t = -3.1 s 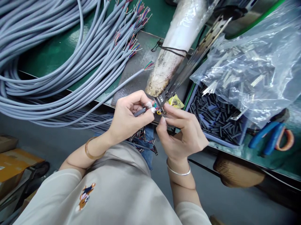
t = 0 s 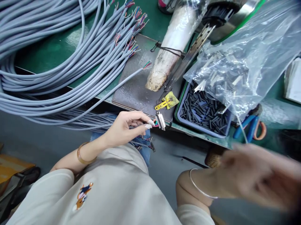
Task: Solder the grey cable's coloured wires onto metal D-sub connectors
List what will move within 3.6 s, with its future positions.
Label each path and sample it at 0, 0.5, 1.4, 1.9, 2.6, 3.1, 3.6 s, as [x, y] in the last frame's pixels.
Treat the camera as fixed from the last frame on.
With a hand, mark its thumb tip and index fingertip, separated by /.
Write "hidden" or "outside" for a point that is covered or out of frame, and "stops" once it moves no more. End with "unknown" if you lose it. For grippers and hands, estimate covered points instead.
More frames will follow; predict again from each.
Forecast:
grey cable with metal D-sub connector: [159, 121] [158, 122] [161, 124] [156, 125] [153, 112] [154, 102] [155, 99]
left hand: [153, 128]/[154, 127] [157, 127]/[152, 125] [151, 134]/[153, 129] [154, 136]/[151, 134] [155, 120]/[144, 118] [155, 108]/[145, 109] [157, 103]/[147, 105]
right hand: [217, 124]/[206, 125] [212, 102]/[214, 105] [158, 129]/[156, 131] [160, 125]/[158, 116] [169, 122]/[173, 122] [162, 115]/[164, 120] [163, 112]/[165, 115]

